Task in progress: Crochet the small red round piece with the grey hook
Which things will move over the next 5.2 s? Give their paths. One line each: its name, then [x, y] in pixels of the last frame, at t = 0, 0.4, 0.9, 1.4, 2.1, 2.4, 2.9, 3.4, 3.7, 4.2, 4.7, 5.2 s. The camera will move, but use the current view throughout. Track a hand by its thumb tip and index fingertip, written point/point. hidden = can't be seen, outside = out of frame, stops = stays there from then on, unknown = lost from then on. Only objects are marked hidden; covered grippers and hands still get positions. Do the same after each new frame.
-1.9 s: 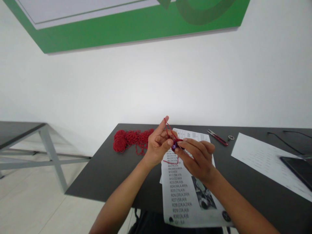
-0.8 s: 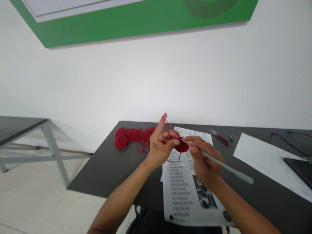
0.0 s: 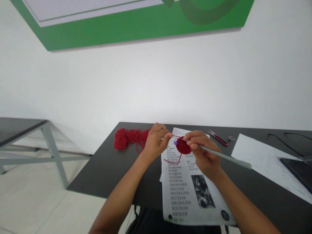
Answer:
small red round crochet piece: [183, 146] [182, 145] [178, 142] [182, 140] [175, 137] [173, 137] [171, 136] [170, 135] [171, 135] [172, 135] [171, 135] [169, 135]
grey crochet hook: [219, 155] [215, 157] [206, 163] [197, 168] [194, 160] [193, 164] [193, 165] [188, 175] [187, 173] [196, 153] [188, 163] [185, 167]
purple stitch marker: [176, 142] [175, 140] hidden hidden hidden [169, 136] [170, 134] [170, 133] [172, 133] [173, 133] [170, 134] [168, 134]
left hand: [173, 135]/[171, 136] [159, 125]/[173, 119] [180, 139]/[168, 117] [178, 136]/[177, 127] [173, 135]/[161, 118] [172, 134]/[163, 119] [171, 132]/[170, 123] [167, 133]/[170, 122] [168, 134]/[172, 123] [170, 134]/[175, 126] [175, 134]/[175, 134] [174, 135]/[174, 136]
right hand: [191, 145]/[187, 146] [188, 145]/[185, 146] [184, 146]/[180, 145] [180, 145]/[175, 141] [179, 144]/[177, 145] [178, 146]/[176, 146] [179, 146]/[176, 144] [175, 147]/[170, 147] [174, 147]/[170, 147] [181, 139]/[178, 140] [177, 145]/[174, 145] [176, 147]/[168, 143]

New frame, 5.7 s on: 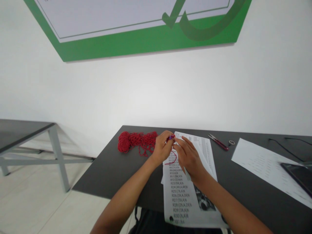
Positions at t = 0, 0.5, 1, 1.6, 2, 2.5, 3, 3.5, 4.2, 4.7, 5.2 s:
small red round crochet piece: [171, 138] [171, 139] [175, 141] [174, 141] [172, 143] [173, 143] [179, 142] [181, 143] [181, 144] stops
grey crochet hook: [185, 170] [187, 171] [199, 159] [201, 155] [197, 158] [197, 146] [203, 146] [206, 146] [206, 151] [204, 152] [199, 160]
purple stitch marker: [171, 138] [170, 137] [174, 139] [171, 138] [168, 137] [169, 136] [174, 138] [176, 139] [178, 137] stops
left hand: [172, 139]/[174, 141] [171, 139]/[174, 143] [174, 141]/[177, 143] [172, 140]/[176, 142] [172, 140]/[174, 140] [173, 140]/[173, 140] [186, 144]/[185, 145] [187, 146]/[185, 148] [176, 142]/[179, 127] [181, 140]/[176, 124] [175, 136]/[178, 129]
right hand: [177, 149]/[171, 147] [178, 150]/[171, 149] [182, 146]/[178, 146] [184, 144]/[179, 142] [181, 147]/[177, 144] [188, 138]/[184, 142] [191, 139]/[187, 138] [193, 139]/[188, 137] [186, 141]/[184, 140] [187, 140]/[182, 142] [182, 145]/[180, 141]

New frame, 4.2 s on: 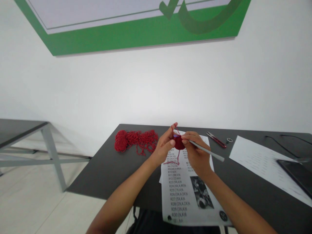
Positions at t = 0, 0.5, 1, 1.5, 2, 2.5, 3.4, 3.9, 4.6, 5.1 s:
small red round crochet piece: [179, 142] [179, 144] [177, 143] [174, 146] [170, 143] [168, 141] [172, 143] [179, 144] [177, 143] [177, 142]
grey crochet hook: [204, 150] [202, 151] [197, 158] [198, 153] [200, 152] [199, 152] [196, 143] [198, 151] stops
purple stitch marker: [175, 136] [176, 136] [176, 135] [171, 138] [169, 135] [168, 134] [171, 135] [175, 138] [176, 137] [176, 135]
left hand: [174, 141]/[177, 125] [179, 139]/[174, 122] [173, 134]/[176, 127] [177, 144]/[173, 123] [173, 143]/[169, 120] [169, 137]/[168, 120] [174, 140]/[175, 126] [178, 142]/[176, 127] [175, 137]/[174, 131] [175, 134]/[173, 129]
right hand: [183, 140]/[181, 139] [185, 139]/[180, 140] [179, 144]/[178, 140] [178, 147]/[180, 146] [181, 146]/[177, 145] [183, 145]/[179, 145] [188, 136]/[183, 142] [180, 140]/[181, 138] stops

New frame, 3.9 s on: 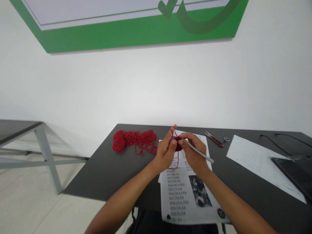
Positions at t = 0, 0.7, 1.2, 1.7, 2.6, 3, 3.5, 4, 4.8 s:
grey crochet hook: [196, 150] [195, 151] [195, 150] [195, 150] [192, 154] [191, 153] [193, 152] [195, 147] [196, 145]
left hand: [177, 142]/[175, 127] [174, 136]/[173, 131] [173, 134]/[172, 129] [173, 134]/[171, 128] [172, 135]/[171, 130] [174, 134]/[172, 130] [178, 142]/[179, 136] [177, 138]/[176, 133] [177, 140]/[177, 133]

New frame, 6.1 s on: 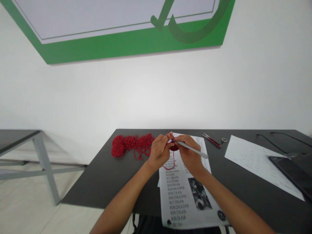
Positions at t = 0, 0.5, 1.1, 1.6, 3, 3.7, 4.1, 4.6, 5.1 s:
grey crochet hook: [190, 148] [192, 146] [193, 149] [193, 147] [196, 149] [193, 156] [192, 156] [200, 146] [202, 142]
left hand: [173, 142]/[173, 136] [175, 144]/[176, 137] [170, 142]/[174, 140] [171, 140]/[171, 146] [175, 143]/[170, 125] [171, 140]/[172, 130] [171, 140]/[165, 124] stops
right hand: [177, 142]/[174, 142] [179, 137]/[178, 137] [181, 138]/[179, 137] [180, 138]/[179, 137] [178, 143]/[178, 141] [178, 143]/[176, 142] [176, 144]/[174, 142] [181, 141]/[178, 140] [183, 140]/[181, 141]

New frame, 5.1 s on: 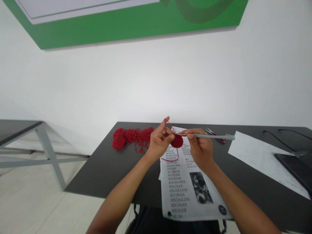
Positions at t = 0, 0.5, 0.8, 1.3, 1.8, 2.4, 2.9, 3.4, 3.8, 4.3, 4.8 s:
small red round crochet piece: [177, 141] [177, 140] [175, 140] [174, 139] [176, 136] [170, 134] [168, 133] [168, 133] [167, 132] [167, 134] [165, 135]
grey crochet hook: [207, 136] [207, 143] [203, 155] [195, 159] [192, 162] [194, 147] [187, 157] [190, 156] [187, 157] [195, 143] [195, 148]
left hand: [176, 136]/[168, 116] [176, 136]/[168, 116] [175, 137]/[170, 120] [175, 136]/[168, 119] [175, 133]/[169, 121] [170, 131]/[162, 116] [166, 130]/[165, 119] [167, 129]/[169, 122] [167, 129]/[169, 121] [169, 128]/[167, 117] [165, 125]/[168, 119]
right hand: [187, 134]/[184, 135] [185, 138]/[183, 136] [180, 143]/[178, 139] [177, 144]/[174, 138] [179, 142]/[173, 138] [177, 138]/[177, 136] [174, 143]/[172, 140] [176, 142]/[176, 138] [175, 143]/[174, 138] [183, 134]/[180, 138] [182, 141]/[176, 140]

